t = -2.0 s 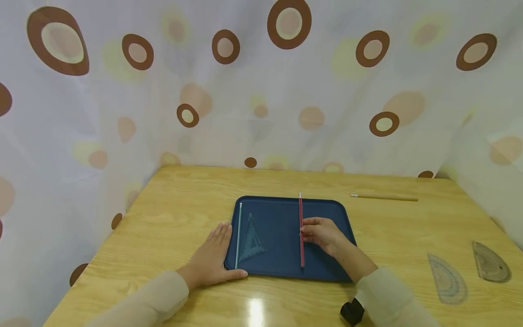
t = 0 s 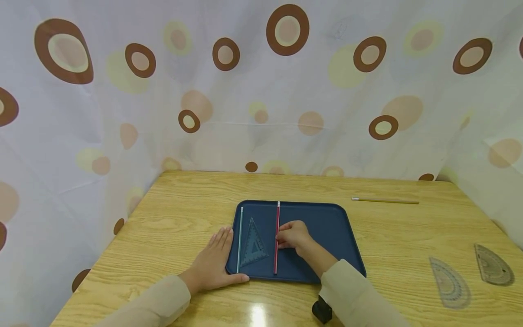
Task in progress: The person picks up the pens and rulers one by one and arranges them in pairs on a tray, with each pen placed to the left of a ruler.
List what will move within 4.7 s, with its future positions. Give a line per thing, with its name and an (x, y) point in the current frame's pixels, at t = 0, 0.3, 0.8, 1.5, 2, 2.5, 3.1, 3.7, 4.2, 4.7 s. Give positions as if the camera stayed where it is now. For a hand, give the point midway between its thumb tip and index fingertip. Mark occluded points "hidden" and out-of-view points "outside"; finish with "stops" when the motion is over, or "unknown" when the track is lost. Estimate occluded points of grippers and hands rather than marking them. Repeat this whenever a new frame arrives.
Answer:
right hand: (283, 232) (281, 232) (280, 235) (279, 236) (279, 236) (282, 227) (288, 225) (299, 224) (308, 223) (316, 224)

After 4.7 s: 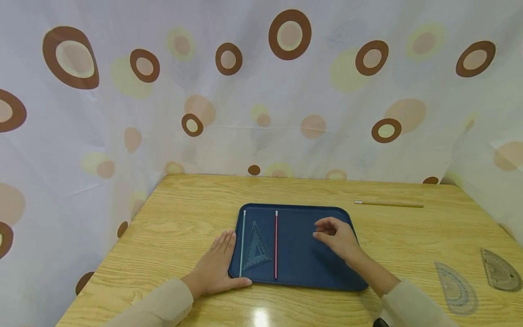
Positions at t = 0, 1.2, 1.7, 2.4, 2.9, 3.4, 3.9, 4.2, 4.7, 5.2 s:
right hand: (319, 227) (339, 229) (350, 231) (367, 232) (380, 237) (399, 243) (413, 248) (422, 249) (437, 254) (445, 260)

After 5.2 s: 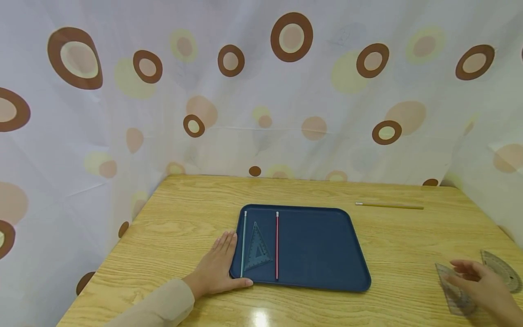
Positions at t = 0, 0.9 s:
right hand: (445, 261) (454, 273)

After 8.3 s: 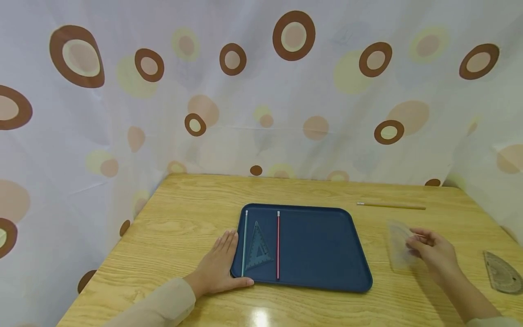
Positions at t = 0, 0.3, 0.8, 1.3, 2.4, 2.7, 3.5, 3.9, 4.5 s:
clear protractor: (404, 246) (398, 244) (392, 241) (384, 240) (364, 232) (360, 232) (349, 231) (338, 234) (328, 237)
right hand: (405, 232) (400, 230) (395, 229) (387, 227) (369, 220) (366, 220) (354, 223) (344, 225) (334, 227)

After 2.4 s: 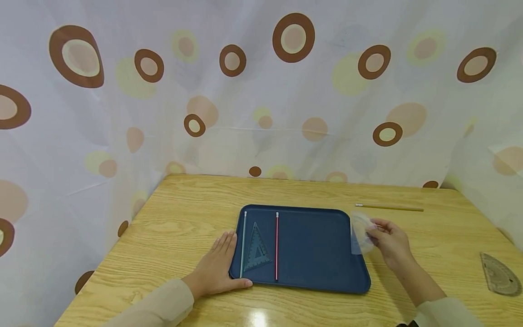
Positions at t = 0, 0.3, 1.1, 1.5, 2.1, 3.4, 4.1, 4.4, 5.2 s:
clear protractor: (363, 233) (358, 233) (347, 232) (336, 235) (326, 238) (306, 242) (297, 244) (295, 245) (292, 250)
right hand: (367, 221) (364, 222) (353, 224) (343, 227) (333, 228) (315, 231) (306, 234) (304, 235) (304, 241)

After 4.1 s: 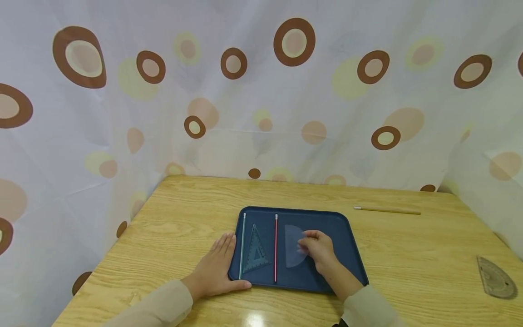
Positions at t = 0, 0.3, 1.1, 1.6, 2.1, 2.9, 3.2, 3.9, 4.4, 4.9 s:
right hand: (305, 236) (304, 237) (303, 243) (303, 244) (303, 244) (308, 239) (313, 235) (322, 230) (333, 226) (348, 224)

